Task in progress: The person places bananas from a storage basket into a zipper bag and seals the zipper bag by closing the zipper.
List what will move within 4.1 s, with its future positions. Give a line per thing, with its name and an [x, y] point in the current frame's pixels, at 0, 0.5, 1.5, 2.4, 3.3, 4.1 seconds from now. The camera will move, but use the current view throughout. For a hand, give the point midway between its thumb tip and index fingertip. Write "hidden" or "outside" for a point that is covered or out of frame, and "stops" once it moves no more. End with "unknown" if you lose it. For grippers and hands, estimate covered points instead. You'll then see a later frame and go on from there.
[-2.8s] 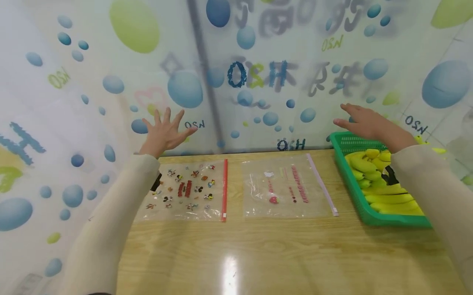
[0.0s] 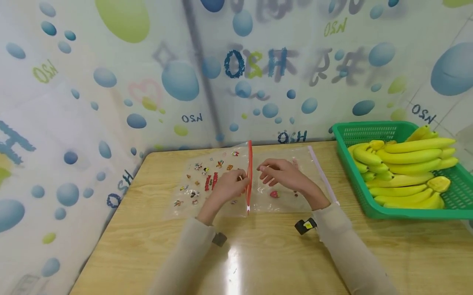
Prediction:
clear cartoon-print bag with red zipper: [214, 181] [222, 181] [223, 180] [226, 180] [227, 183] [229, 184]
left hand: [245, 182] [249, 182] [237, 181] [230, 175] [231, 171] [234, 169]

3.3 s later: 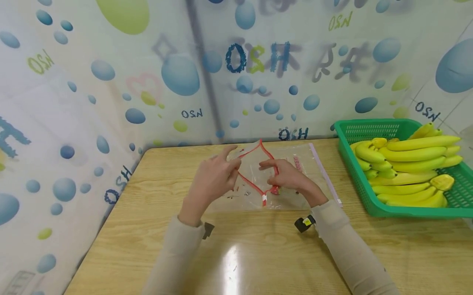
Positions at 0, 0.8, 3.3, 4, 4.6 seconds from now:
bunch of three yellow bananas: [371, 156] [371, 156] [371, 152] [378, 136] [372, 111]
right hand: [260, 173] [259, 175] [370, 132] [387, 114] [392, 86]

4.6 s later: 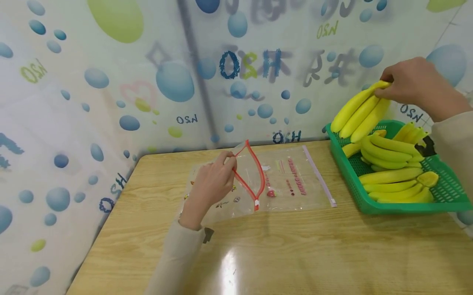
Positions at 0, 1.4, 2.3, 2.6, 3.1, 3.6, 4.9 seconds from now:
bunch of three yellow bananas: [360, 113] [274, 154] [251, 166] [247, 168] [242, 173] [238, 182] [237, 192]
right hand: [377, 90] [281, 129] [255, 147] [253, 152] [248, 162] [247, 165] [245, 176]

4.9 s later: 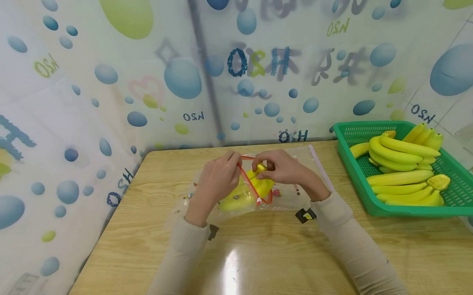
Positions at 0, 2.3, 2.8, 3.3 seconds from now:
bunch of three yellow bananas: [242, 190] [215, 174] [213, 173] [211, 173]
left hand: [233, 166] [245, 171] [245, 170] [239, 168]
right hand: [251, 174] [237, 181] unknown

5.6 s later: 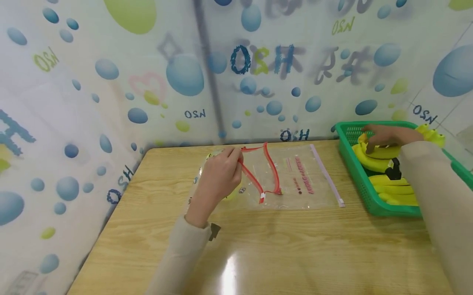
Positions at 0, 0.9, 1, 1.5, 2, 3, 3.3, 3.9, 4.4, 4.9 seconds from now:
curved yellow banana bunch: [379, 156] [378, 157] [378, 157] [378, 156] [374, 146] [328, 147] [316, 163] [285, 168] [274, 170] [269, 169]
right hand: [361, 142] [354, 144] [355, 143] [360, 142] [375, 134] [340, 130] [328, 140] [300, 149] [289, 153] [282, 155]

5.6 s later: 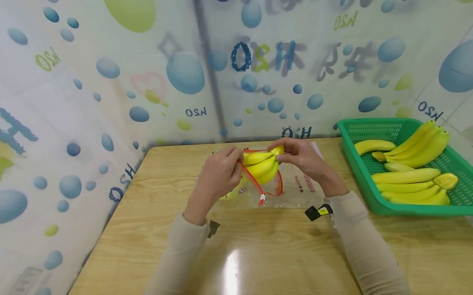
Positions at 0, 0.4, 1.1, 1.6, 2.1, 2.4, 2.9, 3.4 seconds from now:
bunch of three yellow bananas: hidden hidden hidden [208, 171] [203, 173] [201, 174] [199, 175] [197, 176]
curved yellow banana bunch: [260, 166] [256, 167] [244, 178] [239, 180] [235, 183] [235, 184] [233, 187] [230, 186]
right hand: [269, 153] [265, 153] [253, 164] [252, 165] [251, 173] [252, 176] [253, 177] [259, 165]

